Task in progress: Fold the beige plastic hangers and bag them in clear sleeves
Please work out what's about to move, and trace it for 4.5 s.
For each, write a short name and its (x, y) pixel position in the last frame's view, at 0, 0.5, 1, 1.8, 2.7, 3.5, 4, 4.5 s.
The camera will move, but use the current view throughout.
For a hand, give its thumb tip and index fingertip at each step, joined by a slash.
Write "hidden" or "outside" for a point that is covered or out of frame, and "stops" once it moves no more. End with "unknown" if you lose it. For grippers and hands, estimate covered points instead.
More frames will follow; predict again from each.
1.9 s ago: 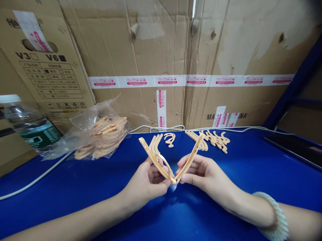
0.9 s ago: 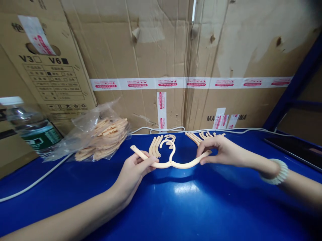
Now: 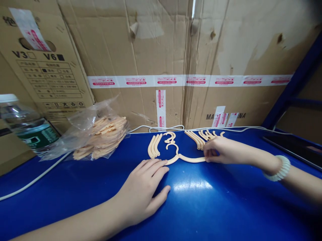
beige plastic hanger hook: (170, 135) (170, 135) (170, 135) (170, 135) (170, 135) (170, 135) (167, 137) (169, 125)
left hand: (168, 186)/(171, 173) (147, 163)/(148, 163) (149, 162)/(148, 163) (146, 155)/(147, 156) (146, 151)/(153, 151) (146, 153)/(153, 152) (146, 153)/(152, 152) (145, 152)/(149, 153)
right hand: (207, 159)/(208, 162) (216, 159)/(216, 158) (214, 157)/(215, 156) (213, 154)/(213, 154) (223, 181)/(224, 175) (188, 148)/(185, 150) (163, 142)/(162, 138) (172, 124)/(172, 126)

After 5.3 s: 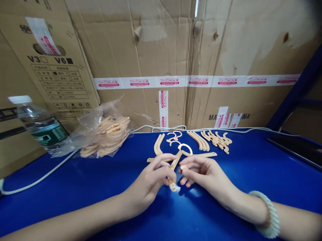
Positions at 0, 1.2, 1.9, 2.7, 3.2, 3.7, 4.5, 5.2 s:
beige plastic hanger arm: (172, 169) (158, 168) (159, 169) (160, 171) (160, 161) (156, 158) (154, 158) (155, 161)
beige plastic hanger hook: (187, 149) (190, 148) (188, 152) (190, 156) (185, 155) (180, 151) (180, 150) (183, 158)
beige plastic hanger arm: (196, 139) (196, 139) (196, 139) (196, 139) (196, 139) (196, 139) (184, 144) (193, 156)
left hand: (167, 176)/(174, 190) (169, 172)/(161, 172) (169, 172)/(162, 177) (173, 177)/(167, 173) (179, 181)/(170, 171) (176, 174)/(167, 168) (173, 173)/(164, 165) (179, 182)/(166, 170)
right hand: (180, 171)/(179, 166) (183, 163)/(184, 169) (182, 166)/(185, 171) (179, 173)/(184, 175) (181, 164)/(178, 163) (199, 149)/(198, 150) (193, 150)/(194, 143) (182, 181)/(182, 170)

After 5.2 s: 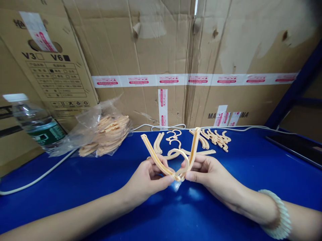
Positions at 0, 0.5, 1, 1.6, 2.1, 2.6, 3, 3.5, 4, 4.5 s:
beige plastic hanger arm: (155, 159) (155, 159) (157, 163) (161, 160) (157, 166) (161, 160) (153, 153) (148, 158) (165, 172) (166, 163)
beige plastic hanger hook: (184, 155) (185, 158) (173, 163) (172, 158) (173, 158) (173, 158) (164, 149) (172, 147) (182, 145) (182, 143)
beige plastic hanger arm: (193, 154) (197, 156) (197, 160) (195, 157) (194, 157) (196, 159) (196, 162) (192, 175) (197, 164) (197, 160)
left hand: (179, 180)/(166, 169) (177, 182)/(166, 171) (178, 184)/(168, 174) (178, 184)/(176, 180) (179, 185)/(175, 180) (179, 186)/(176, 182) (173, 169)/(169, 170) (162, 159)/(162, 154) (155, 161)/(155, 156) (166, 180)/(173, 166)
right hand: (182, 179)/(182, 168) (182, 183)/(183, 172) (180, 185)/(182, 175) (181, 182)/(183, 171) (181, 181)/(182, 172) (177, 189)/(181, 180) (195, 167)/(195, 163) (205, 176)/(209, 175) (213, 165)/(212, 165) (207, 159)/(206, 155)

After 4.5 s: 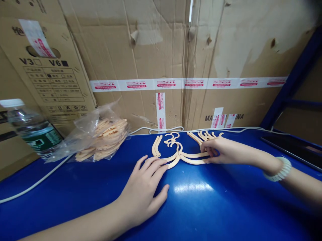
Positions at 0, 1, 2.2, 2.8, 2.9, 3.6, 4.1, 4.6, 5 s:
beige plastic hanger arm: (153, 146) (153, 146) (153, 146) (153, 146) (153, 146) (153, 146) (149, 146) (140, 144) (168, 163)
beige plastic hanger hook: (176, 135) (176, 135) (176, 135) (176, 135) (176, 135) (176, 135) (172, 134) (173, 128) (191, 142)
left hand: (165, 184)/(171, 169) (158, 169)/(165, 163) (145, 156)/(155, 153) (140, 160)/(156, 153) (140, 160)/(156, 152) (142, 159)/(157, 150) (142, 157)/(153, 155) (144, 151)/(149, 153) (168, 172)/(172, 175)
right hand: (205, 161)/(204, 157) (204, 165)/(202, 159) (231, 167)/(228, 163) (231, 166)/(229, 163) (231, 166)/(229, 163) (207, 143)/(208, 144) (173, 140)/(173, 137) (172, 133)/(172, 132) (192, 147)/(190, 146)

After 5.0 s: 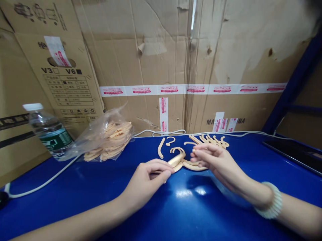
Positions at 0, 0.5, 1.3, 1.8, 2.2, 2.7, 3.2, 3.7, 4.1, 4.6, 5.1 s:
beige plastic hanger arm: (172, 163) (174, 165) (159, 182) (159, 182) (162, 182) (162, 173) (157, 169) (152, 165) (150, 168) (154, 173) (159, 170)
beige plastic hanger hook: (192, 144) (206, 138) (189, 157) (189, 157) (193, 160) (191, 166) (185, 160) (169, 155) (168, 159) (170, 170) (173, 172)
beige plastic hanger arm: (197, 141) (197, 141) (197, 141) (197, 141) (197, 141) (197, 141) (198, 142) (198, 137) (182, 148) (190, 150) (191, 162)
left hand: (171, 171)/(175, 175) (178, 178)/(175, 164) (177, 183)/(170, 191) (177, 185)/(170, 192) (180, 189)/(171, 193) (182, 189)/(174, 178) (179, 184)/(167, 172) (177, 178)/(169, 169) (178, 182)/(176, 178) (180, 185)/(175, 185) (182, 191)/(177, 185)
right hand: (193, 149)/(192, 148) (197, 159)/(204, 159) (185, 177)/(184, 179) (184, 180)/(184, 182) (185, 181)/(187, 183) (181, 187)/(187, 189) (201, 150)/(198, 151) (203, 140)/(198, 140) (197, 150)/(196, 149) (188, 171)/(184, 161) (183, 182)/(182, 177)

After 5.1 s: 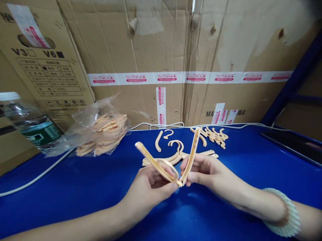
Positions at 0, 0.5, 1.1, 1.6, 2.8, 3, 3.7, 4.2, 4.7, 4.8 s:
beige plastic hanger arm: (155, 165) (157, 163) (148, 161) (178, 182) (162, 167) (160, 165) stops
beige plastic hanger hook: (171, 167) (178, 157) (175, 142) (184, 156) (184, 143) stops
beige plastic hanger arm: (192, 157) (194, 157) (195, 168) (202, 177) (196, 162) (195, 161) (201, 163) stops
left hand: (180, 186)/(175, 180) (179, 185)/(173, 178) (164, 162)/(160, 161) (172, 194)/(183, 192) unknown
right hand: (182, 177)/(181, 171) (180, 189)/(184, 178) (204, 168)/(207, 165) (216, 173)/(218, 172) (205, 160)/(205, 161) (205, 157)/(199, 155) (193, 184)/(196, 188) (193, 183)/(195, 188) (193, 184)/(196, 190) (193, 184)/(197, 191)

